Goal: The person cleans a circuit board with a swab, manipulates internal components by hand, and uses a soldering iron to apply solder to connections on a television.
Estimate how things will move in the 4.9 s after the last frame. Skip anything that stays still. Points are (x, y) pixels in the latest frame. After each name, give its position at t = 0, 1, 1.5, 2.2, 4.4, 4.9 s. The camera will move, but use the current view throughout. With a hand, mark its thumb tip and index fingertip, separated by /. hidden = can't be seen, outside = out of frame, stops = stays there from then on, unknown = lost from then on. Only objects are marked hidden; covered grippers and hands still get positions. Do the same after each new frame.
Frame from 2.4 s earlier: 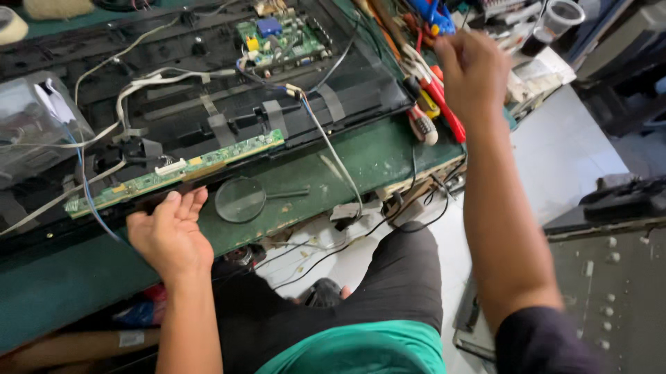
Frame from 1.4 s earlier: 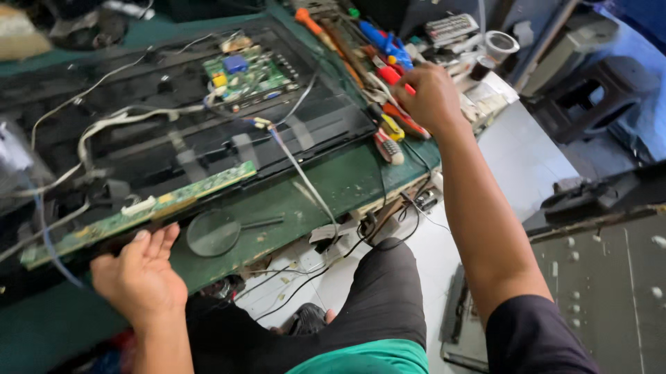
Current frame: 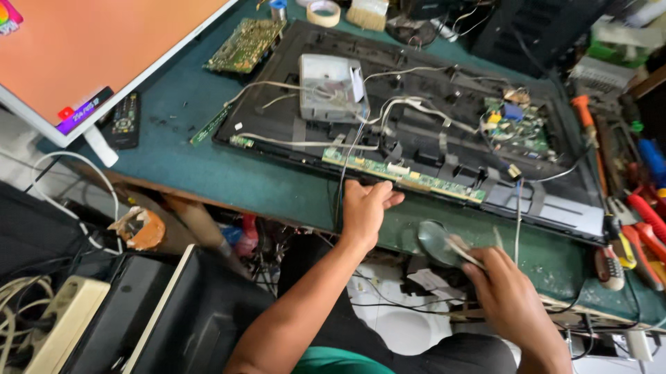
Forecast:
black magnifying glass: (439, 242) outside outside outside hidden hidden
pink and white toothbrush: (466, 256) (575, 292) (593, 268) (582, 262) hidden hidden
orange soldering iron: (585, 114) (585, 114) (585, 114) (585, 114) (634, 86) (625, 104)
left hand: (390, 188)/(380, 197) (381, 185)/(379, 186) (373, 194)/(372, 198) (343, 203)/(364, 190) unknown
right hand: (468, 276)/(468, 266) (631, 287)/(606, 279) (656, 265)/(640, 258) (640, 258)/(612, 247) (645, 88)/(653, 106) (636, 112)/(646, 117)

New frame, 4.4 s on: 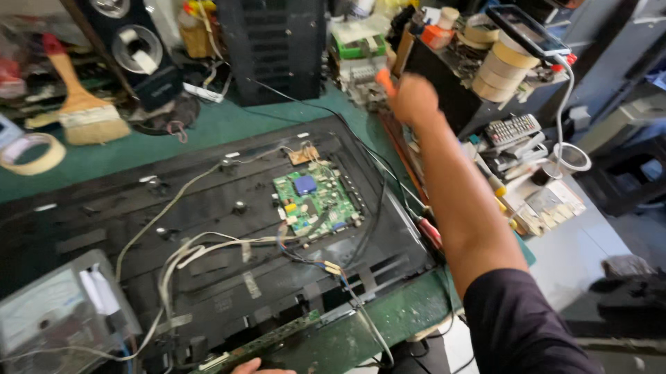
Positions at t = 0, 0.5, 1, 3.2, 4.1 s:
black magnifying glass: hidden hidden outside outside (457, 192)
pink and white toothbrush: hidden hidden outside outside (448, 269)
orange soldering iron: (387, 83) (393, 93) (389, 104) hidden (551, 161)
right hand: (391, 99)/(406, 106) (400, 110)/(409, 107) (380, 124)/(399, 118) unknown

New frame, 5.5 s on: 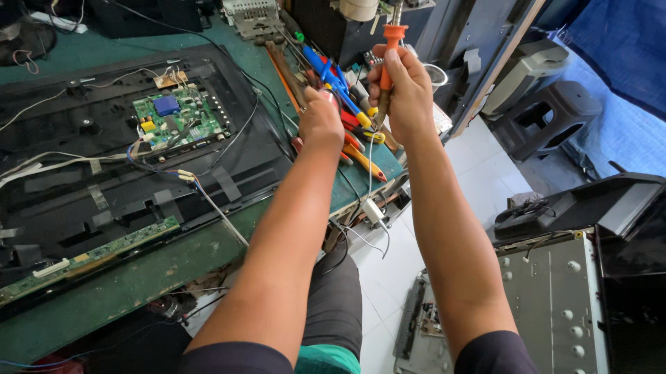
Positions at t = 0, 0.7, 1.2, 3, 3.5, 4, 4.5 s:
black magnifying glass: hidden (288, 69) (303, 82) hidden hidden hidden hidden
orange soldering iron: (390, 54) (450, 28) (636, 233) (260, 353) (268, 342) (268, 355) (252, 355)
left hand: (328, 114)/(316, 101) (311, 98)/(285, 92) (322, 106)/(288, 91) unknown
right hand: (392, 59)/(376, 58) (467, 13)/(454, 23) (660, 232)/(662, 205) (261, 369)/(262, 359) (270, 360)/(271, 348) (270, 363)/(272, 364) outside

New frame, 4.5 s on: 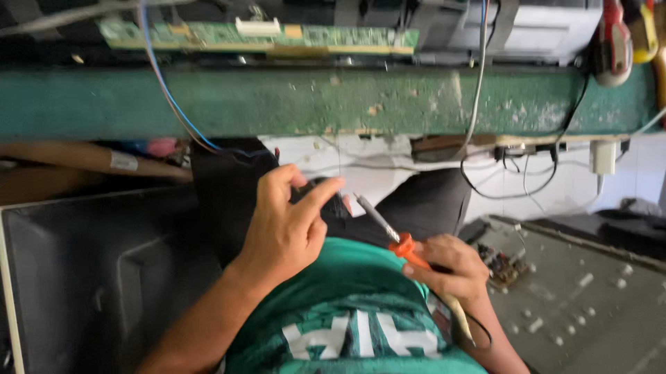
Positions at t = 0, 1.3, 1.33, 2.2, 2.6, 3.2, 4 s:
orange soldering iron: (411, 255) (440, 247) (438, 249) (425, 254) (435, 253) (437, 104) (413, 72)
left hand: (313, 216)/(340, 190) (322, 208)/(325, 182) (323, 214)/(333, 190) (318, 222)/(342, 196) (308, 205)/(275, 229) (212, 65)/(221, 60) (207, 59)/(216, 39)
right hand: (433, 295)/(405, 282) (442, 263)/(451, 250) (438, 263)/(448, 251) (421, 270)/(430, 275) (450, 271)/(451, 266) (432, 117)/(455, 96) (411, 85)/(426, 71)

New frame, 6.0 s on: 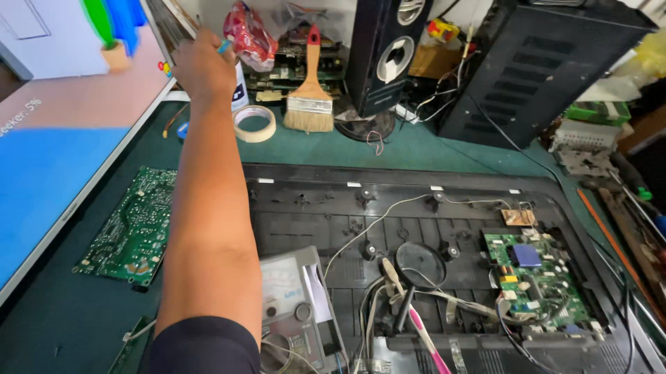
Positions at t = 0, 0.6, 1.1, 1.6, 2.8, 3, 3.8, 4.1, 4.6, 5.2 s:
blue solder wire spool: (183, 132) (183, 132) (202, 135) (230, 142) (401, 344) (406, 358) (397, 350) stops
small square tub of yellow flux: (224, 48) (165, 85) hidden hidden hidden (390, 369) outside outside outside outside
flux tub lid with colourful label: hidden hidden hidden hidden hidden (390, 368) outside outside outside outside
left hand: (230, 52)/(218, 47) (154, 81)/(156, 100) (215, 148)/(185, 143) (242, 159)/(218, 137) outside/(401, 345) outside/(401, 357) outside outside outside outside

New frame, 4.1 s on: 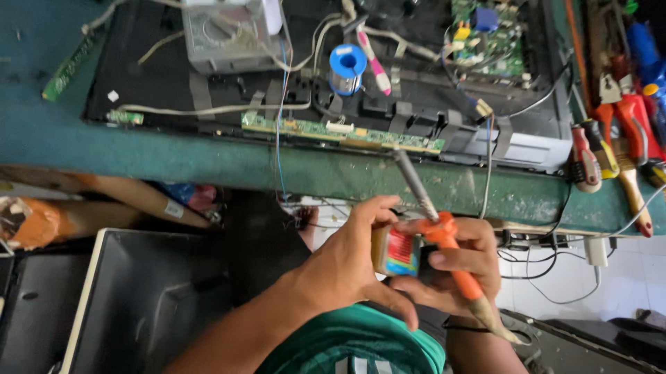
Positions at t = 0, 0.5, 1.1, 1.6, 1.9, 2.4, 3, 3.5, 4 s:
orange soldering iron: (447, 244) (440, 252) (475, 223) (451, 223) (448, 220) (502, 176) (476, 175) stops
small square tub of yellow flux: (393, 250) (390, 269) (382, 245) (389, 241) (392, 235) (339, 178) (330, 173) stops
flux tub lid with colourful label: (402, 251) (405, 269) (432, 248) (417, 244) hidden hidden hidden hidden hidden
left hand: (408, 326)/(389, 203) (393, 305)/(385, 231) (383, 288)/(378, 224) (393, 285)/(383, 216) (401, 278)/(389, 213) (344, 211)/(330, 164) (334, 208)/(326, 163) (330, 197)/(335, 168) (332, 197)/(334, 165)
right hand: (404, 291)/(440, 266) (397, 308)/(437, 274) (442, 292)/(483, 243) (400, 278)/(458, 241) (395, 268)/(447, 235) (521, 216)/(504, 197) (494, 209)/(479, 194) stops

